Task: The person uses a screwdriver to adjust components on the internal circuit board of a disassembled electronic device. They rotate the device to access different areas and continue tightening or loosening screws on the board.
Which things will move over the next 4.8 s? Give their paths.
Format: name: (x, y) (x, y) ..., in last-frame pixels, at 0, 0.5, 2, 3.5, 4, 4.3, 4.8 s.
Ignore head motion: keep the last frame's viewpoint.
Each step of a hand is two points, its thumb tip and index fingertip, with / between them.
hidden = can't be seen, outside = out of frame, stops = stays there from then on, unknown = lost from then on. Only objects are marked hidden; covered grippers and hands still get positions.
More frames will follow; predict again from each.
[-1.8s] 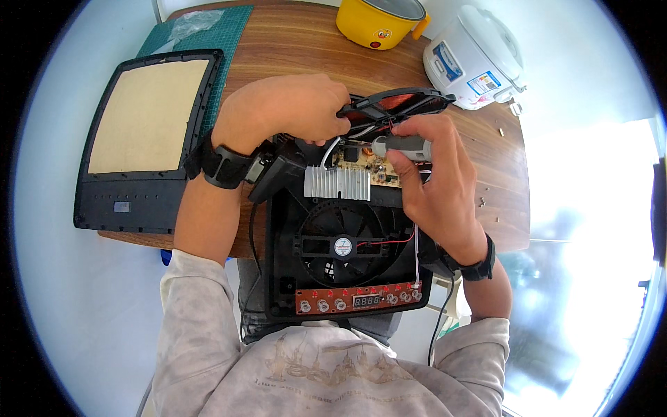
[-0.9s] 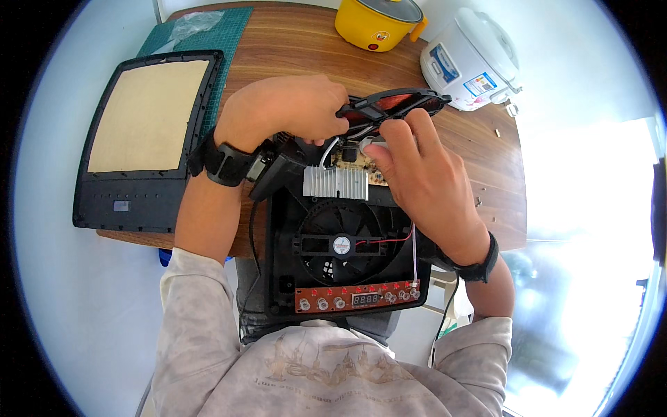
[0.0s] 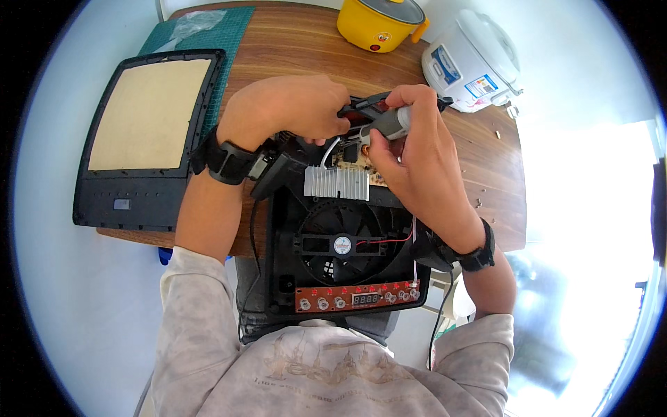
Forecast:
gray and white screwdriver: (375, 131) (376, 127) (373, 121) (390, 158) (390, 137) (378, 142) (379, 132)
copper induction coil in black frame: (379, 104) (379, 105) (370, 104) (393, 106) (390, 104) stops
right hand: (373, 133)/(388, 104) (376, 123)/(396, 80) (388, 118)/(415, 97) (394, 158)/(410, 148) (376, 135)/(400, 118) (380, 126)/(396, 122) (380, 110)/(408, 103)

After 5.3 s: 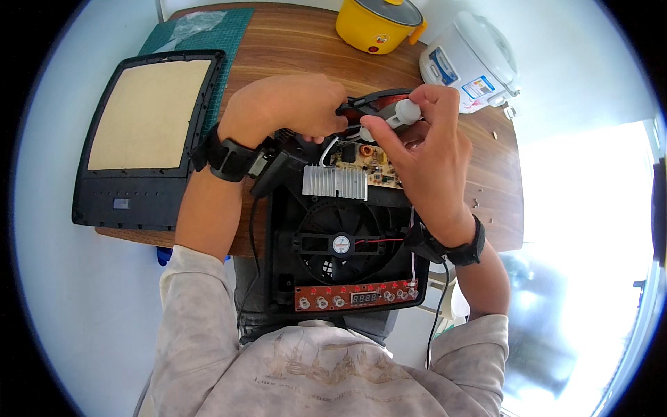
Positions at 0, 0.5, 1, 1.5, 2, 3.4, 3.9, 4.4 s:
copper induction coil in black frame: (386, 103) (386, 103) (378, 100) (372, 102) (390, 103) (388, 102) (378, 102) (370, 102)
right hand: (366, 119)/(412, 98) (392, 116)/(420, 97) (390, 120)/(408, 90) (385, 115)/(404, 97) (371, 151)/(398, 115) (370, 139)/(401, 109) (389, 120)/(411, 90) (386, 114)/(406, 100)

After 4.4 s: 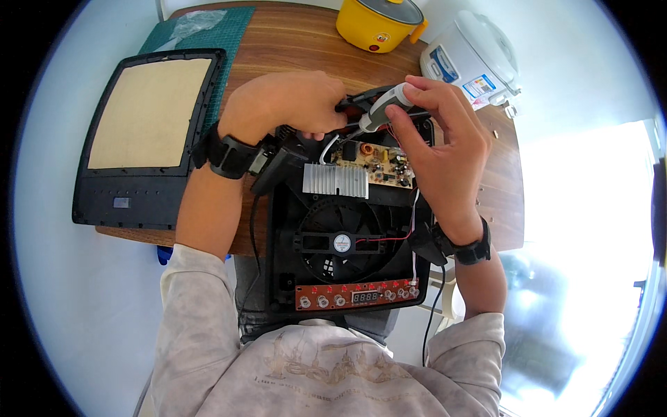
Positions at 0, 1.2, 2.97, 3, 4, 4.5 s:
gray and white screwdriver: (372, 120) (387, 139) (374, 119) (373, 118) (369, 123) (386, 129)
copper induction coil in black frame: (371, 100) (391, 101) (370, 100) (369, 100) (375, 99) (389, 100)
right hand: (387, 111)/(407, 97) (391, 143)/(411, 121) (394, 113)/(411, 91) (393, 113)/(410, 90) (380, 123)/(403, 101) (398, 135)/(413, 99)

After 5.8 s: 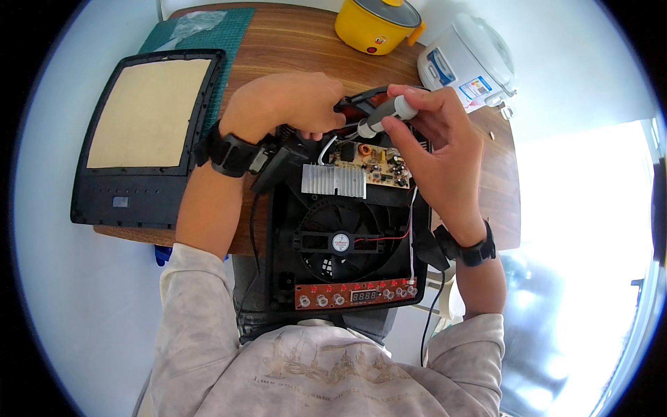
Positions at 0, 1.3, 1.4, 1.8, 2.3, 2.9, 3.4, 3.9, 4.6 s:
gray and white screwdriver: (372, 125) (376, 131) (379, 143) (391, 154) (387, 168) (385, 189) (381, 190) (393, 187) (431, 209)
copper induction coil in black frame: (373, 101) (382, 102) (388, 102) (389, 106) (395, 110) (394, 109) (394, 109) (390, 108) (387, 110)
right hand: (382, 122)/(405, 100) (378, 133)/(395, 108) (379, 145)/(392, 122) (393, 161)/(404, 144) (385, 175)/(402, 163) (382, 205)/(394, 190) (378, 210)/(386, 192) (389, 206)/(398, 189) (432, 224)/(445, 211)

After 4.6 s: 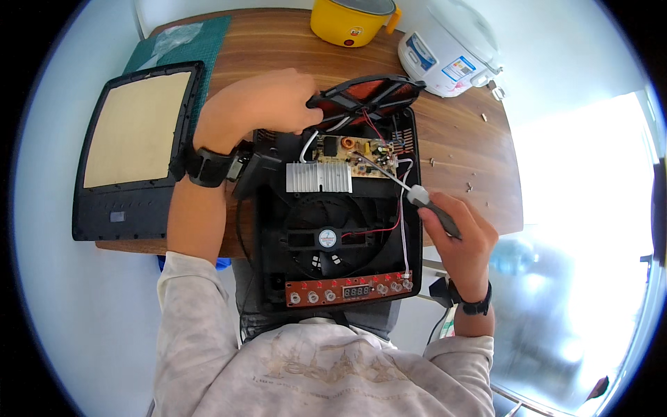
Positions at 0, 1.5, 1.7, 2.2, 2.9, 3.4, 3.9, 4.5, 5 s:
gray and white screwdriver: (418, 196) (457, 257) (455, 264) (423, 289) (400, 305) (394, 314) (389, 311) (393, 297) (401, 295)
copper induction coil in black frame: (365, 100) (351, 159) stops
small metal screw: (355, 152) (430, 209) (425, 213) (354, 254) (308, 277) (290, 284) (288, 284) (308, 269) (319, 263)
left hand: (315, 112)/(299, 111) (282, 175)/(294, 147) (285, 186)/(290, 161) (328, 278)/(329, 232) (295, 280)/(300, 268) (286, 292)/(275, 276) (285, 292)/(277, 278) (303, 277)/(303, 265) (311, 267)/(316, 250)
right hand: (421, 212)/(433, 197) (459, 265)/(464, 260) (455, 272)/(461, 267) (425, 302)/(440, 290) (399, 318)/(417, 305) (390, 328)/(412, 318) (390, 325)/(404, 322) (394, 311)/(407, 309) (399, 310)/(413, 307)

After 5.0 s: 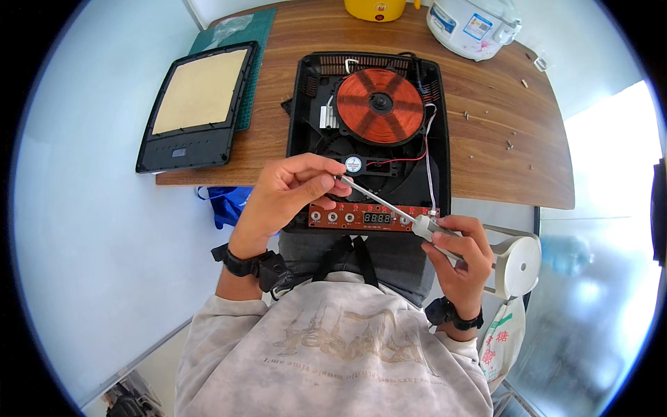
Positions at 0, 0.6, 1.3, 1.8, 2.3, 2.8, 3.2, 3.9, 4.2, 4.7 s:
gray and white screwdriver: (422, 226) (421, 223) (430, 219) (441, 220) (471, 222) (488, 212) (471, 165) (486, 175) (486, 180) (490, 192)
copper induction coil in black frame: (380, 104) (380, 104) (380, 104) (380, 104) (379, 103) (389, 77) (390, 52) (387, 63) (370, 48) (375, 57)
small metal screw: (339, 176) (344, 169) (360, 168) (369, 161) (414, 150) (435, 138) (425, 120) (436, 120) (435, 122) (441, 129)
left hand: (330, 178)/(339, 167) (337, 172)/(342, 165) (354, 163)/(361, 159) (342, 143)/(348, 128) (334, 138)/(356, 112) (342, 89)/(348, 74) (345, 57)/(346, 49) (348, 65)/(350, 54) (334, 37)/(328, 24) (369, 95)/(372, 77)
right hand: (422, 247)/(432, 238) (422, 246)/(431, 237) (428, 245)/(441, 229) (439, 242)/(453, 230) (464, 242)/(479, 230) (480, 233)/(494, 219) (475, 186)/(479, 170) (486, 197)/(493, 181) (484, 202)/(493, 188) (488, 211)/(498, 198)

